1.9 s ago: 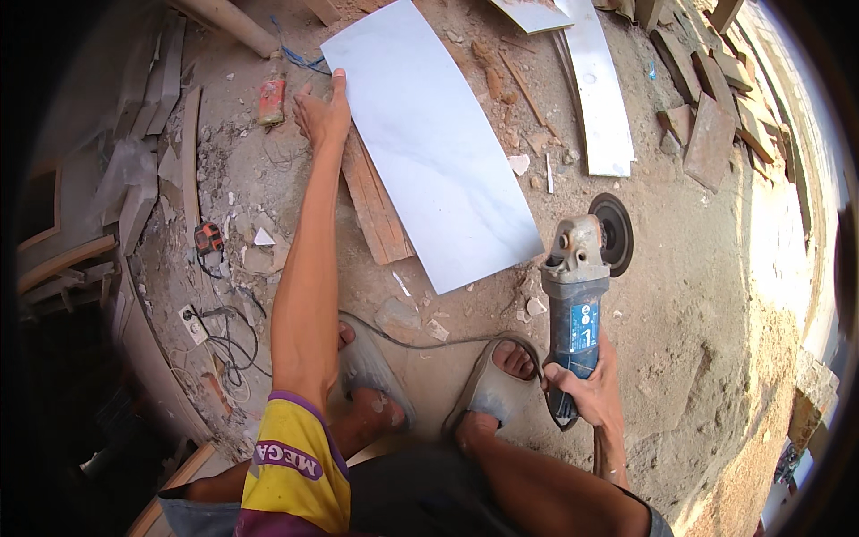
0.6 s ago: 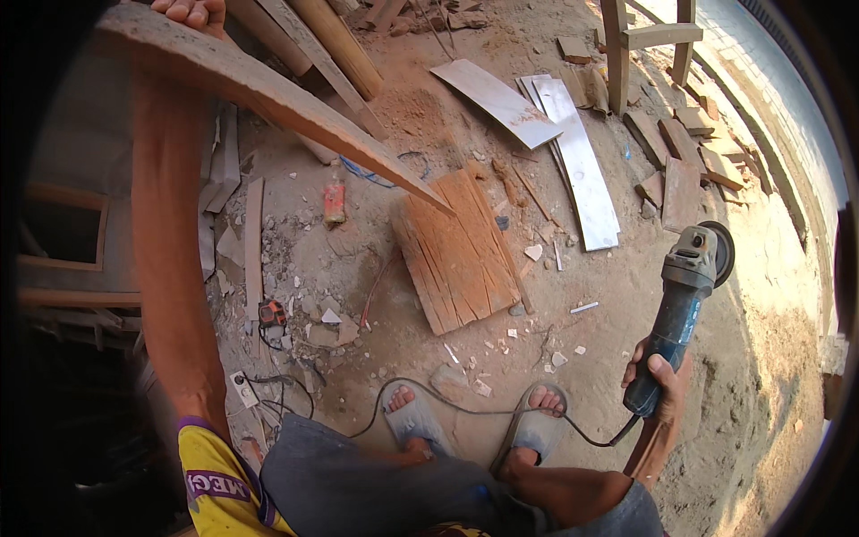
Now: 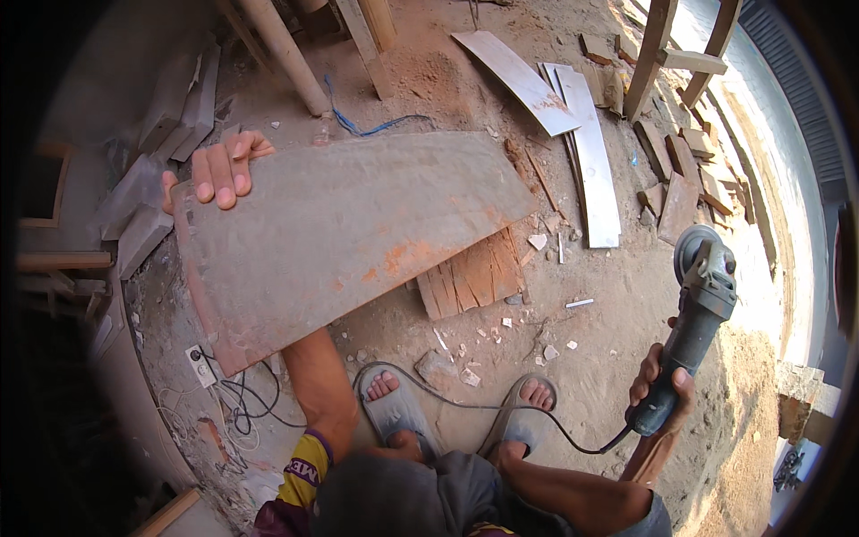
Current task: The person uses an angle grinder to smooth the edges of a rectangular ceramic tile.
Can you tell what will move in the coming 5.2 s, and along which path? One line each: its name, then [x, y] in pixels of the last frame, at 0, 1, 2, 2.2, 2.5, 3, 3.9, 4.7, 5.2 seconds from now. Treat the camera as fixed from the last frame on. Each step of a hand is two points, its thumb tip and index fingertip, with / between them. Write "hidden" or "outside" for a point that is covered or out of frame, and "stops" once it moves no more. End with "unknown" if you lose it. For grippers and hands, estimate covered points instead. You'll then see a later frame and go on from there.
large rectangular ceramic tile, white face and grey back: [360, 222] [354, 259] [383, 272] [388, 274] [393, 275] [392, 274] [390, 272] [391, 273] [384, 278]
blue and grey corded angle grinder: [698, 315] [571, 263] [479, 225] [479, 227] [483, 222] [485, 209] [493, 198] [485, 197] [471, 201]
left hand: [172, 174]/[201, 204] [229, 263]/[246, 278] [269, 287]/[305, 276] [279, 291]/[309, 282] [287, 296]/[310, 288] unknown
right hand: [680, 366]/[669, 319] [561, 310]/[556, 268] [472, 250]/[482, 250] [471, 252]/[482, 251] [474, 246]/[485, 245] [478, 233]/[489, 237] [482, 220]/[495, 221] [477, 222]/[490, 218] [461, 228]/[480, 225]

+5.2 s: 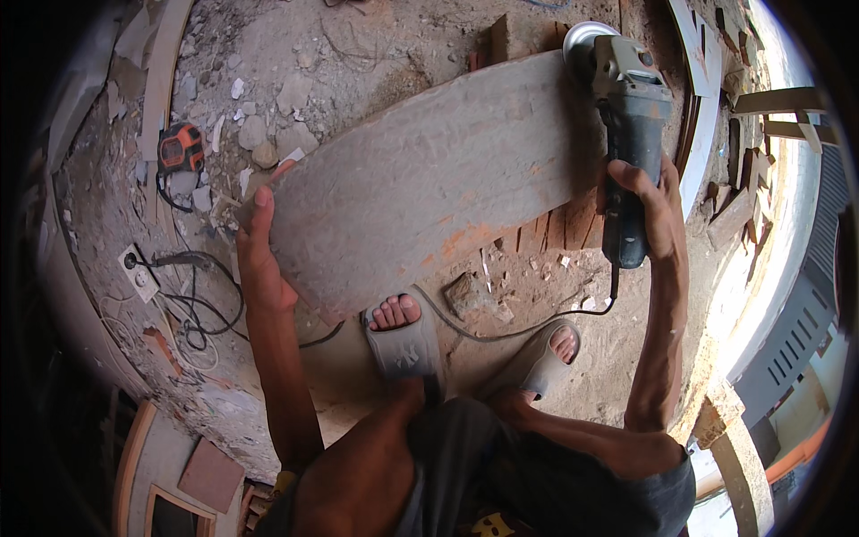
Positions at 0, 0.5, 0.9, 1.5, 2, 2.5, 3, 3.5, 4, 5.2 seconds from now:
large rectangular ceramic tile, white face and grey back: [443, 170] [458, 162] [457, 160] [462, 160] [465, 160] [473, 157] [472, 157] [472, 157] [471, 156] [460, 164]
blue and grey corded angle grinder: [631, 128] [656, 123] [656, 117] [659, 112] [678, 118] [655, 148] [655, 131] [653, 118] [658, 111] [629, 124]
left hand: [259, 187]/[292, 165] [260, 188]/[291, 168] [260, 189]/[289, 169] [261, 189]/[290, 170] [260, 191]/[290, 172] [271, 192]/[297, 175] [277, 193]/[298, 177] unknown
right hand: [615, 162]/[614, 155] [641, 149]/[634, 145] [640, 142]/[634, 140] [643, 138]/[637, 140] [661, 143]/[651, 146] [638, 176]/[633, 174] [638, 159]/[634, 154] [636, 144]/[634, 140] [639, 139]/[636, 138] [613, 162]/[614, 140]

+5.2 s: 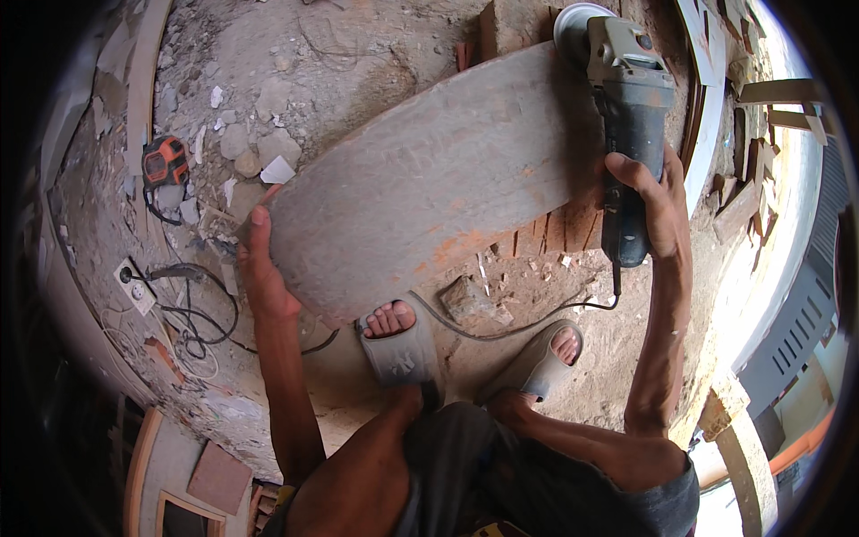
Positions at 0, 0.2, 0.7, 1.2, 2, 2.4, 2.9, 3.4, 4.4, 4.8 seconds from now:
large rectangular ceramic tile, white face and grey back: [450, 164] [453, 158] [475, 154] [471, 154] [470, 155] [471, 154] [474, 153] [470, 158] [460, 156] [463, 155]
blue and grey corded angle grinder: [631, 117] [669, 128] [646, 183] [630, 178] [637, 166] [631, 165] [644, 155] [630, 138] [638, 117] [621, 118]
left hand: [255, 207]/[283, 186] [248, 208]/[276, 186] [272, 180]/[303, 161] stops
right hand: [614, 159]/[615, 133] [651, 159]/[639, 157] [625, 223]/[618, 210] [605, 224]/[607, 193] [611, 211]/[614, 184] [607, 215]/[608, 184] [620, 197]/[621, 171] [606, 181]/[610, 165] [618, 155]/[616, 149] [604, 162]/[605, 150]

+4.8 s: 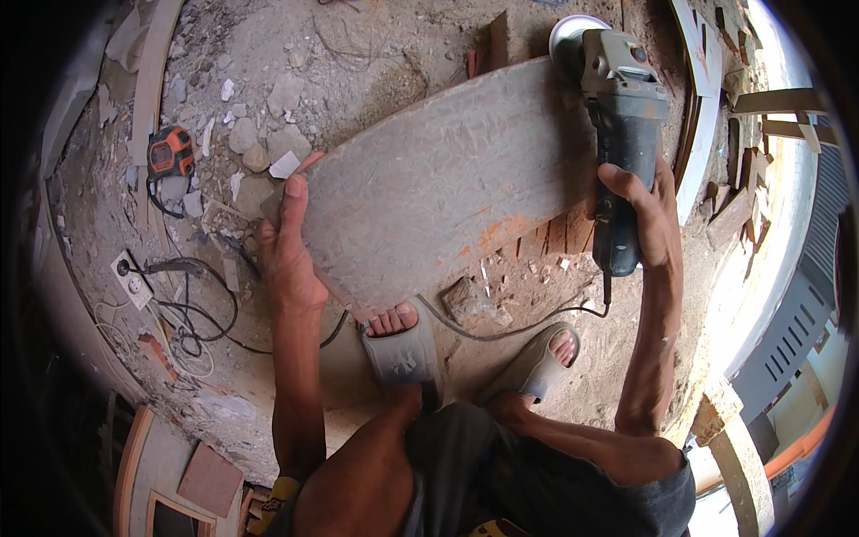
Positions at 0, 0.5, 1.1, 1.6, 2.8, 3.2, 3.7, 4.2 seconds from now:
large rectangular ceramic tile, white face and grey back: [475, 157] [476, 157] [471, 156] [476, 156] [495, 158] [486, 168] [488, 166] [487, 161]
blue and grey corded angle grinder: [624, 126] [624, 130] [587, 145] [623, 134] [685, 173] [660, 217] [654, 216] [650, 212]
left hand: [293, 176]/[323, 158] [295, 174]/[323, 157] [294, 175]/[323, 156] [295, 177]/[323, 159] [296, 204]/[301, 182] [296, 198]/[301, 179] [300, 197]/[307, 177] [303, 196]/[310, 176]
right hand: [609, 166]/[608, 156] [604, 170]/[604, 156] [568, 198]/[575, 166] [606, 173]/[604, 159] [667, 200]/[652, 188] [639, 245]/[631, 233] [633, 242]/[625, 236] [627, 238]/[625, 221]

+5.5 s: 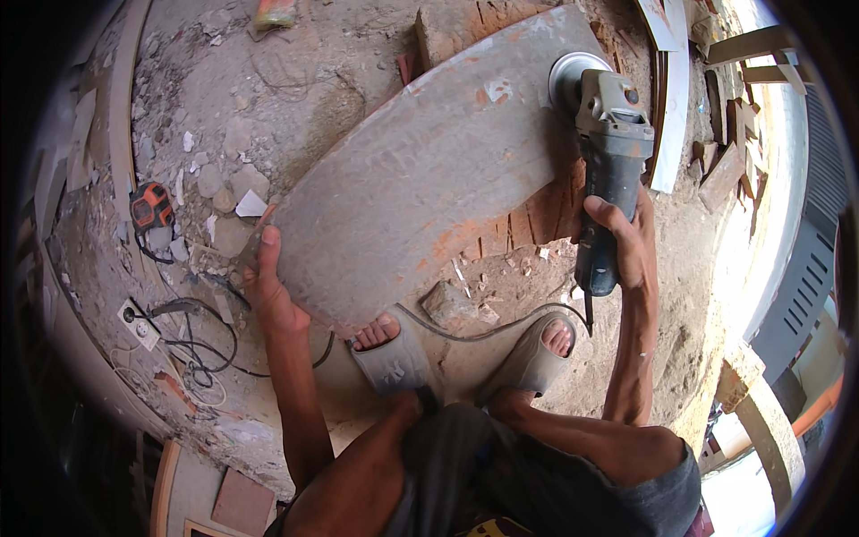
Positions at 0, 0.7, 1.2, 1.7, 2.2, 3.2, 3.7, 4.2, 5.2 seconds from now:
blue and grey corded angle grinder: [613, 162] [596, 158] [612, 146] [616, 137] [618, 125] [606, 107] [601, 103] [661, 163] [606, 191]
left hand: [269, 228]/[281, 204] [269, 227]/[279, 205] [268, 228]/[279, 204] [268, 227]/[279, 203] [269, 227]/[279, 203] [269, 227]/[281, 205] [270, 228]/[282, 205] [271, 232]/[286, 213] [276, 245]/[295, 225]
right hand: [588, 203]/[589, 179] [577, 199]/[582, 173] [589, 185]/[592, 166] [592, 176]/[596, 158] [596, 164]/[595, 143] [585, 146]/[584, 129] [584, 143]/[584, 128] [639, 188]/[625, 189] [581, 235]/[584, 205]

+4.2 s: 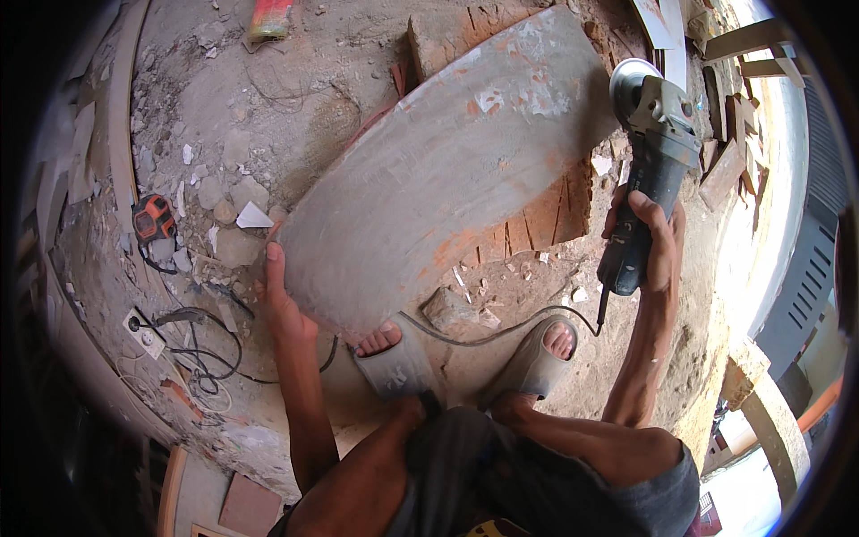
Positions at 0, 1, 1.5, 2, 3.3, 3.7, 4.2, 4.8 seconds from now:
blue and grey corded angle grinder: [659, 164] [603, 193] [594, 197] [580, 208] [573, 207] [554, 221] [553, 217] [567, 214]
left hand: [270, 243]/[285, 222] [275, 256]/[294, 235] [274, 246]/[292, 223] [274, 244]/[291, 222] [272, 234]/[289, 215] [277, 230]/[293, 209] stops
right hand: [637, 190]/[623, 191] [578, 239]/[581, 208] [567, 247]/[572, 214] [556, 261]/[562, 217] [552, 262]/[559, 217] [534, 276]/[543, 225] [533, 273]/[541, 224] [545, 266]/[553, 221]

